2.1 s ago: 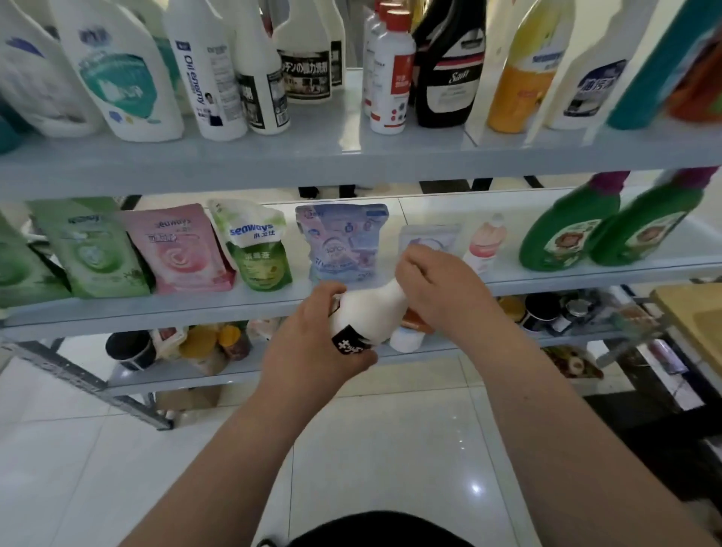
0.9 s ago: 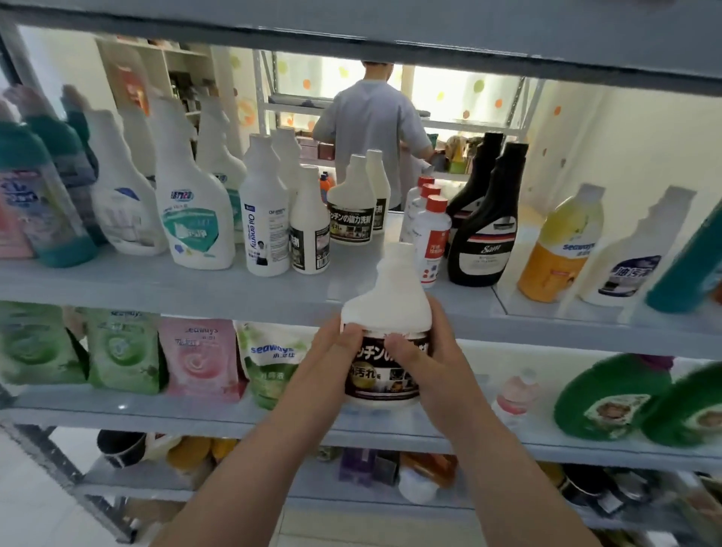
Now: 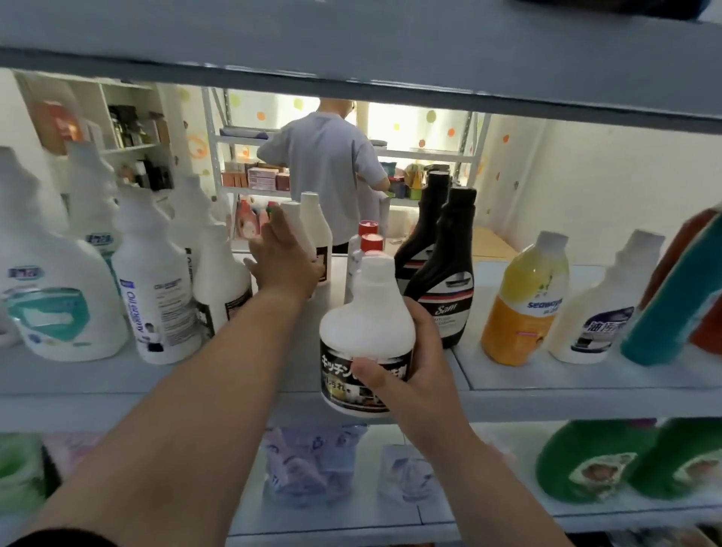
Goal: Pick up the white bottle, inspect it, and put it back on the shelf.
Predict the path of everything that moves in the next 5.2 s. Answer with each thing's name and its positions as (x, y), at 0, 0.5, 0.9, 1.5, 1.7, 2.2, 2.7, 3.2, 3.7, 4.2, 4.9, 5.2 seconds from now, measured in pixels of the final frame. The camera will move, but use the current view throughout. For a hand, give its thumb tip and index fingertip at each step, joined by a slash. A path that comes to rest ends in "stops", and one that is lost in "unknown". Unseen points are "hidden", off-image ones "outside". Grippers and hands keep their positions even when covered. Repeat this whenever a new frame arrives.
white bottle with black label: (368, 342) (381, 347) (315, 341) (280, 282) (268, 266) (241, 241) stops
white bottle with black label: (296, 242) (309, 298) (231, 339) (164, 353) (162, 351) (161, 350) (159, 371) (291, 477) outside outside outside outside
left hand: (328, 260)/(270, 205) (346, 323)/(278, 248) (263, 369)/(203, 274) (177, 378)/(147, 299) (172, 375)/(145, 297) (171, 376)/(144, 299) (152, 397)/(147, 318) (227, 511)/(228, 469) outside/(313, 543) outside outside outside
right hand: (353, 367)/(391, 298) (370, 371)/(406, 302) (293, 360)/(353, 298) (261, 290)/(308, 250) (251, 287)/(292, 241) (260, 304)/(259, 278) (212, 392)/(207, 375) (328, 472)/(274, 475) outside outside outside outside

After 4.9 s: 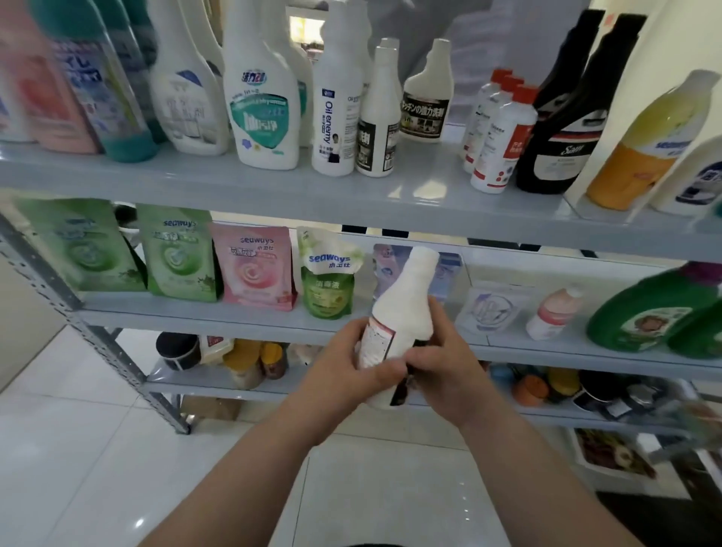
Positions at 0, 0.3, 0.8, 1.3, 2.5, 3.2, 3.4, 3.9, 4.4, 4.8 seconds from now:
white bottle with black label: (397, 327) (345, 330) (340, 316) (328, 305) (535, 230) (548, 29) (544, 19) (528, 8) (473, 26) (437, 76)
white bottle with black label: (426, 96) (426, 96) (426, 96) (426, 96) (426, 96) (426, 96) (433, 102) (444, 109) (444, 135) (454, 139)
left hand: (412, 358)/(389, 322) (343, 396)/(329, 319) (320, 308)/(361, 316) (346, 341)/(312, 284) (565, 261)/(527, 196) (455, 83)/(454, 23) (449, 61)/(449, 17) (459, 59)/(450, 43) (462, 79)/(460, 45) (478, 145)/(448, 93)
right hand: (394, 357)/(389, 296) (349, 356)/(350, 295) (363, 288)/(358, 258) (340, 273)/(344, 259) (560, 210)/(561, 162) (557, 72)/(556, 21) (562, 39)/(551, 3) (539, 35)/(526, 3) (471, 22)/outside (443, 55)/(449, 22)

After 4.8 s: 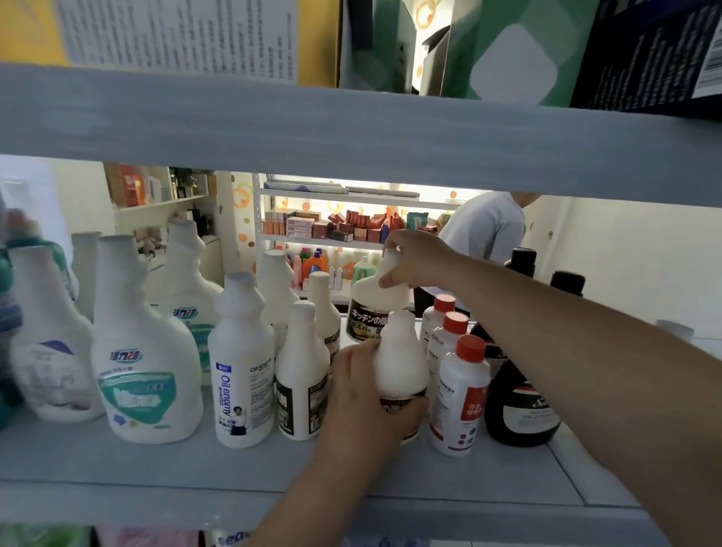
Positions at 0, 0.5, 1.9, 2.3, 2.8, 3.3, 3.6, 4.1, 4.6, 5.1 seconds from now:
white bottle with black label: (376, 300) (379, 313) (381, 319) stops
white bottle with black label: (399, 378) (398, 380) outside outside outside outside outside outside outside outside
left hand: (425, 402)/(382, 339) (423, 408)/(377, 342) outside outside outside outside outside outside outside outside
right hand: (378, 283)/(383, 250) (379, 297)/(383, 270) outside outside outside outside outside outside outside outside

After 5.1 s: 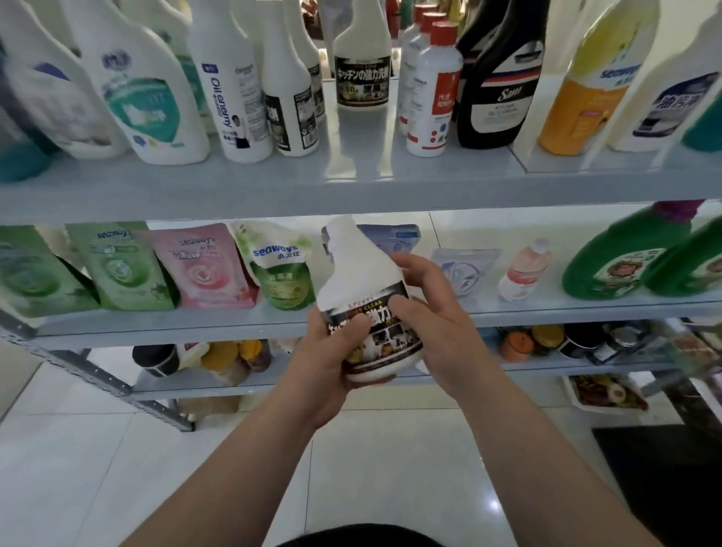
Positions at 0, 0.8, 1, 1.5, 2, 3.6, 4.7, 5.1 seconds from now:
white bottle with black label: (310, 68) (310, 68) (310, 68) (310, 68) (305, 56) (323, 81) (363, 81) (352, 76)
white bottle with black label: (367, 307) (311, 296) (313, 264) (360, 155) (362, 107) (370, 95) hidden hidden
white bottle with black label: (289, 87) (289, 87) (289, 87) (289, 87) (289, 87) (289, 87) (321, 94) (349, 91)
left hand: (381, 311)/(362, 295) (262, 338)/(257, 263) (272, 301)/(242, 239) (259, 48)/(284, 33) outside (331, 2)/outside (347, 31)/(336, 21) (359, 114)/(325, 31)
right hand: (389, 300)/(387, 261) (260, 187)/(289, 223) (258, 168)/(296, 212) (286, 30)/(336, 37) (325, 2)/outside (350, 26)/(367, 5) outside outside

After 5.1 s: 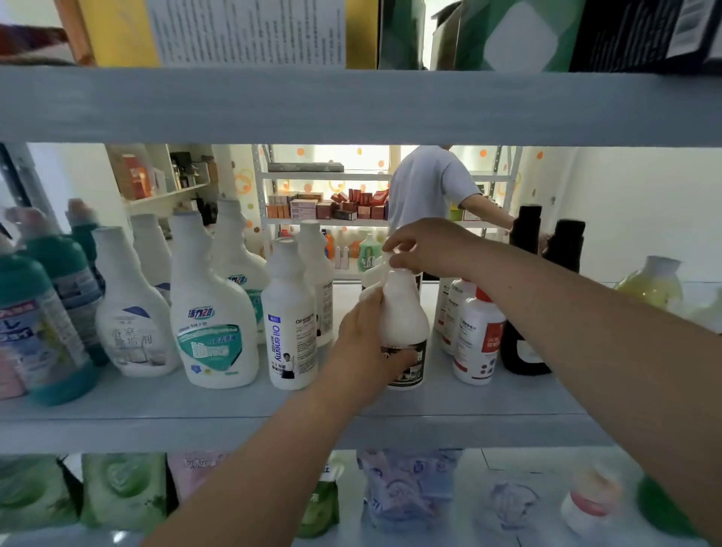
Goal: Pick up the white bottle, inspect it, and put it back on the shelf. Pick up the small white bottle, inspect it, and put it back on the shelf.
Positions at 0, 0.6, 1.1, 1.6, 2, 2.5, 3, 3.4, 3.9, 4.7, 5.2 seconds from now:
white bottle with black label: (398, 299) (383, 287) stops
small white bottle with red cap: (478, 338) (478, 338) (478, 338) (478, 338) (478, 338) (478, 338) (474, 329) (479, 339) (543, 444) outside outside
left hand: (413, 354)/(383, 284) (413, 367)/(374, 311) (413, 366)/(373, 314) (414, 366)/(363, 309) (404, 367)/(361, 322) (430, 407)/(423, 395) (449, 420)/(438, 400) (454, 428)/(436, 405) (537, 487)/(516, 461) outside outside
right hand: (387, 258)/(382, 247) (400, 238)/(394, 227) (379, 232)/(383, 235) (382, 245)/(383, 244) (415, 267)/(410, 277) (482, 379)/(497, 344) (466, 368)/(493, 330) (474, 386)/(494, 350) (567, 491)/(529, 438) outside outside

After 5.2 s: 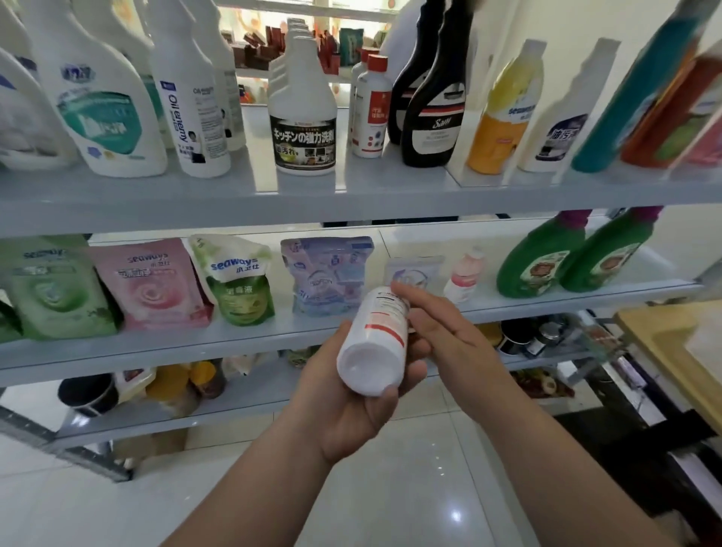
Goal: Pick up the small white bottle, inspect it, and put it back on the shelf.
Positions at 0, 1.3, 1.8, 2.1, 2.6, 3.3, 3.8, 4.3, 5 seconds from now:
small white bottle with red cap: (376, 341) (490, 314) (438, 300) (393, 273) (396, 203) (463, 116) (454, 119) (448, 125) (448, 125)
small white bottle with red cap: (372, 107) (372, 107) (372, 107) (372, 107) (372, 107) (371, 103) (372, 114) (382, 171) (402, 240)
left hand: (363, 313)/(422, 339) (492, 349)/(450, 325) (451, 343)/(421, 302) (411, 302)/(387, 272) (371, 218)/(383, 189) (383, 132)/(359, 68) (387, 139)/(361, 86) (381, 186)/(378, 147) (384, 255)/(385, 214)
right hand: (412, 309)/(390, 287) (497, 276)/(481, 289) (446, 245)/(445, 269) (398, 214)/(403, 243) (385, 229)/(408, 165) (435, 146)/(477, 96) (435, 165)/(470, 122) (421, 214)/(420, 177) (402, 250)/(401, 230)

